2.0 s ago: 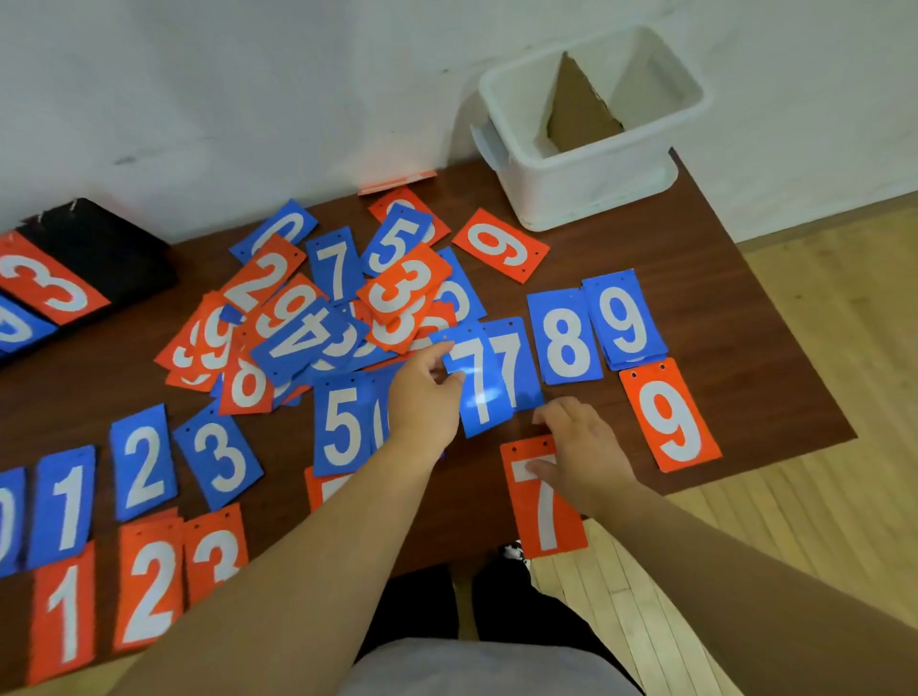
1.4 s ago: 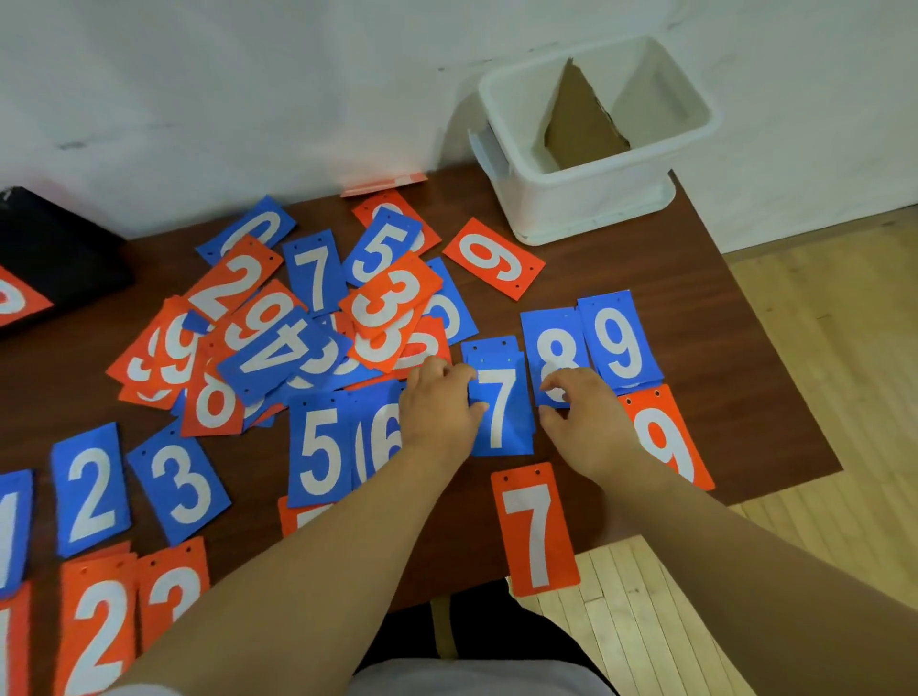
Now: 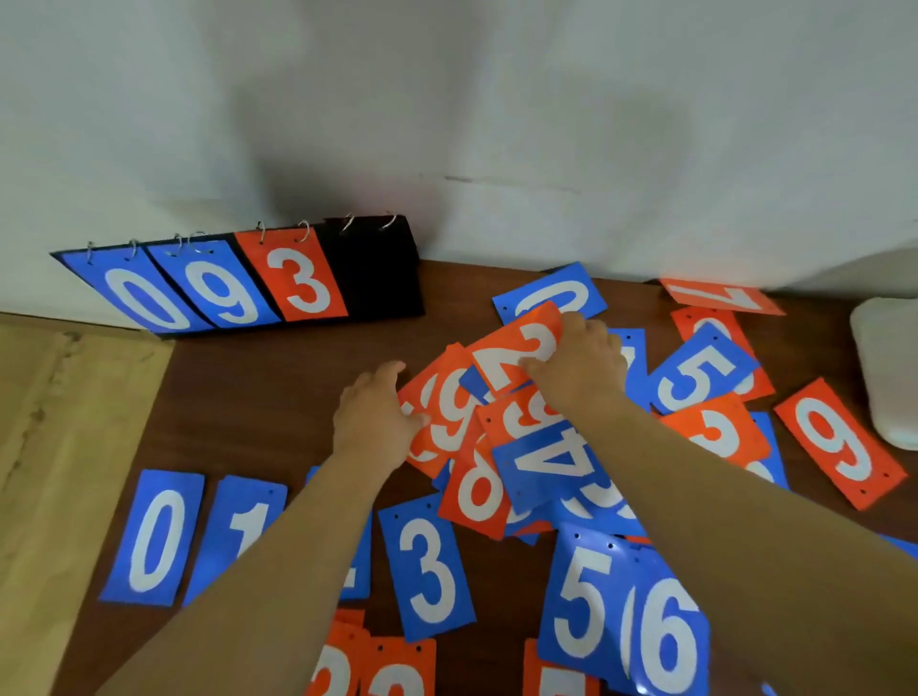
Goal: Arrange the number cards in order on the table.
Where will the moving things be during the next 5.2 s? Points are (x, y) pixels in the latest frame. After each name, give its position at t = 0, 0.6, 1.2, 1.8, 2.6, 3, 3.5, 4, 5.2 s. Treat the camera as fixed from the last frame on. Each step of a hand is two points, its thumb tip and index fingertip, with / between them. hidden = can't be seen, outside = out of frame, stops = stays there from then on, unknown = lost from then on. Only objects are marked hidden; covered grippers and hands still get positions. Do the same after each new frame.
red number 2 card: (516, 349) (554, 331) (702, 596) outside outside stops
red number 9 card: (427, 387) (383, 374) (547, 489) outside outside (259, 667) outside outside outside
left hand: (429, 415)/(400, 365) (354, 366)/(346, 347) (487, 486)/(503, 463) outside outside outside/(200, 689) outside outside (473, 577)/(438, 520)
right hand: (524, 358)/(569, 320) (582, 318)/(583, 308) (767, 526)/(773, 512) outside (313, 682)/(306, 663) (311, 678)/(307, 661) outside outside (710, 579)/(718, 537)

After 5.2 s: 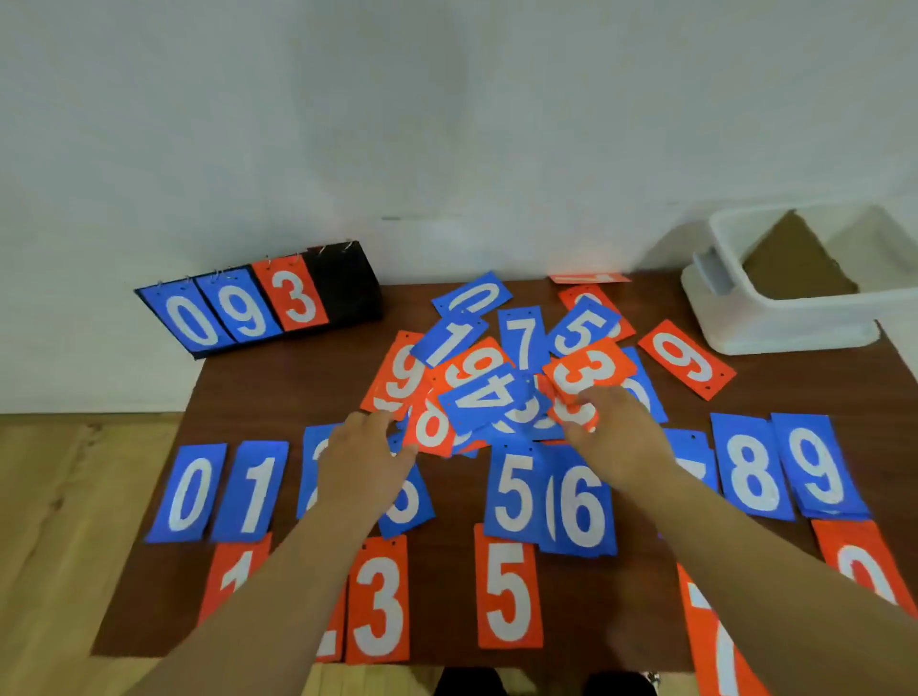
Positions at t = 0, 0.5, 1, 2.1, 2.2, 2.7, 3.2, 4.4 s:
red number 9 card: (402, 370) (402, 370) (404, 367) (460, 354) (513, 374) (760, 489) (810, 535) (874, 579)
red number 9 card: (472, 367) (472, 367) (471, 367) (535, 377) (586, 414) outside (899, 590) hidden
left hand: (415, 443)/(391, 416) (389, 399)/(364, 380) (402, 388)/(377, 361) (426, 376)/(439, 355) (476, 400)/(492, 383) (720, 503)/(755, 491) (793, 562)/(809, 546) (704, 504)/(673, 463)
right hand: (568, 417)/(577, 398) (497, 379)/(512, 360) (465, 372)/(498, 346) (577, 344)/(566, 337) (628, 378)/(618, 370) outside (898, 540)/(908, 523) (824, 498)/(822, 461)

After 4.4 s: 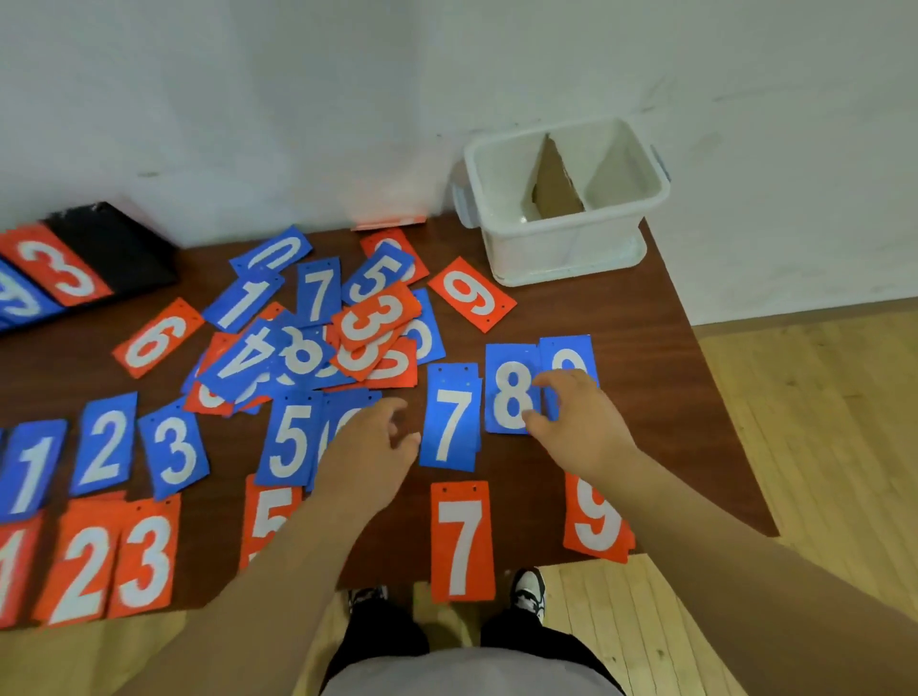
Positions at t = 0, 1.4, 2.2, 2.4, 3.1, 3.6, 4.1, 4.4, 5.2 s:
blue number 4 card: (245, 359) (251, 349) (212, 325) (196, 307) (167, 365) outside outside (10, 542) (216, 458)
red number 3 card: (376, 316) (379, 314) (380, 319) (365, 311) (277, 443) (158, 563) (161, 575) stops
left hand: (417, 427)/(401, 393) (253, 369)/(228, 331) (200, 332)/(201, 314) (179, 313)/(183, 296) (131, 384)/(138, 353) outside outside outside (175, 461)/(179, 433)
right hand: (526, 408)/(537, 375) (350, 326)/(393, 299) (367, 320)/(399, 290) (372, 288)/(380, 268) (277, 392)/(262, 381) (142, 517)/(125, 514) (45, 502)/(56, 476) (3, 517)/outside (220, 457)/(212, 450)

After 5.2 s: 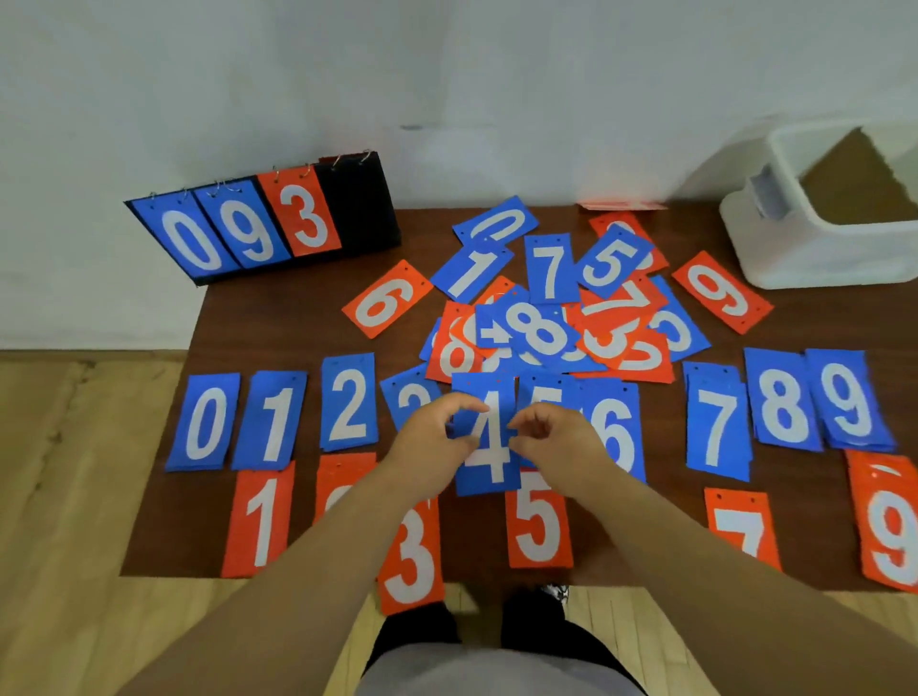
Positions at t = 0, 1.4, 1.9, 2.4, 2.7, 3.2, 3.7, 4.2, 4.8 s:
red number 8 card: (456, 346) (458, 342) (431, 292) (398, 280) (375, 315) (345, 346) (334, 391) (412, 409) (753, 503)
blue number 4 card: (493, 327) (500, 324) (503, 309) (488, 221) (483, 285) (396, 378) (442, 415) (482, 421) (482, 421)
left hand: (473, 434)/(485, 406) (471, 363)/(431, 315) (428, 292)/(412, 275) (383, 282)/(377, 266) (359, 317)/(354, 299) (341, 368)/(328, 336) (316, 392)/(317, 363) (393, 414)/(392, 389) (740, 527)/(735, 485)
right hand: (512, 435)/(511, 427) (502, 351)/(495, 305) (499, 317)/(492, 289) (528, 208)/(525, 197) (514, 299)/(520, 278) (426, 398)/(436, 383) (463, 396)/(458, 389) (471, 417)/(471, 413) (785, 514)/(785, 497)

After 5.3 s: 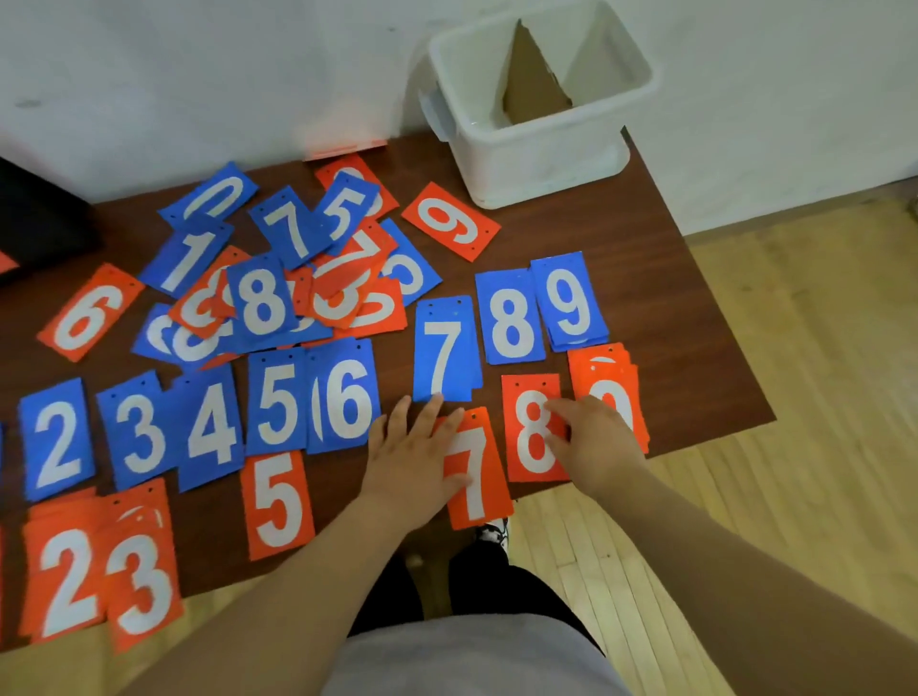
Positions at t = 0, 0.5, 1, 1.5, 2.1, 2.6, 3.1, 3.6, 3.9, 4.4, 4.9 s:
blue number 8 card: (261, 300) (261, 300) (261, 300) (261, 300) (266, 300) (184, 242) (324, 333) (514, 322) (516, 330) stops
red number 7 card: (351, 255) (351, 255) (351, 255) (351, 255) (353, 255) (373, 210) (491, 349) (618, 394) (559, 403) (464, 451) (465, 455)
left hand: (473, 468)/(458, 403) (458, 429)/(433, 378) (227, 404)/(182, 373) (219, 332)/(184, 298) (271, 303)/(250, 243) (156, 203)/(159, 191) (292, 281)/(296, 266) (499, 276)/(504, 262) (476, 301)/(462, 274) (343, 410)/(319, 387) (195, 368)/(161, 338)
right hand: (549, 430)/(551, 402) (522, 414)/(527, 383) (361, 354)/(374, 312) (327, 309)/(366, 281) (339, 261)/(380, 230) (404, 184)/(400, 173) (517, 294)/(507, 284) (631, 338)/(624, 332) (562, 348)/(554, 343) (457, 391)/(459, 377) (331, 317)/(346, 300)

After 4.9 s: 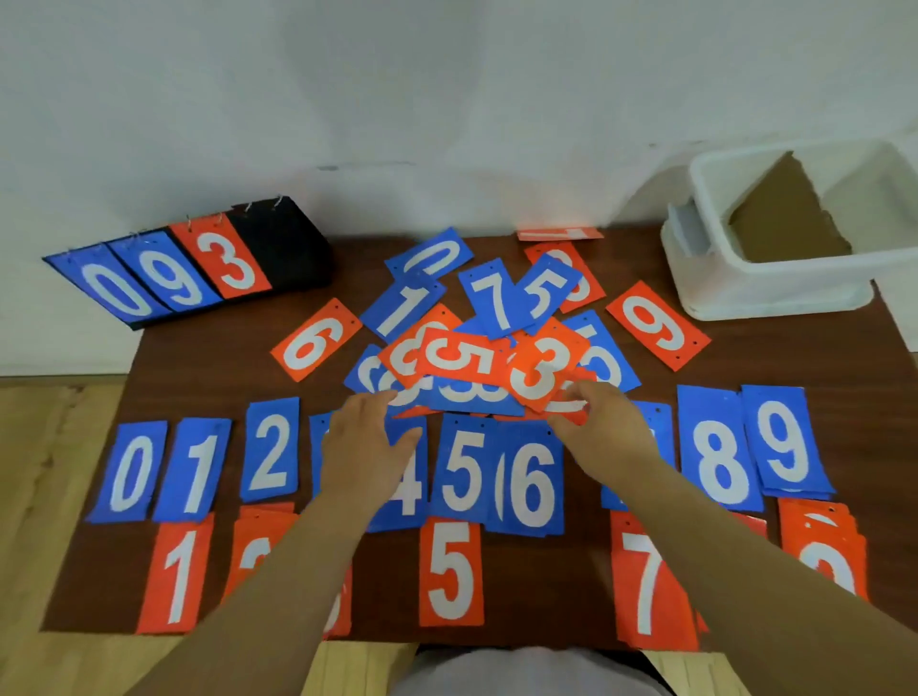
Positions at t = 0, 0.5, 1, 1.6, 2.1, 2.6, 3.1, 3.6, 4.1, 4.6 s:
red number 6 card: (316, 339) (316, 339) (323, 337) (316, 326) (461, 381) (446, 484) (335, 527) (376, 547) (514, 600) (511, 604)
red number 5 card: (462, 356) (450, 353) (449, 353) (422, 302) (510, 461) (537, 558) (446, 582) (419, 610) (441, 581) (448, 583)
left hand: (416, 427)/(390, 390) (316, 380)/(289, 356) (314, 356)/(299, 328) (320, 341)/(317, 318) (462, 439)/(458, 381) (436, 510)/(442, 472) (327, 552)/(319, 511) (361, 566)/(369, 526) (441, 601)/(458, 549) (461, 583)/(454, 535)
right hand: (552, 411)/(563, 394) (448, 377)/(462, 344) (441, 354)/(438, 331) (456, 298)/(459, 287) (541, 446)/(544, 443) (563, 547)/(546, 542) (469, 587)/(465, 586) (425, 547)/(432, 552) (524, 589)/(524, 576) (522, 556)/(532, 522)

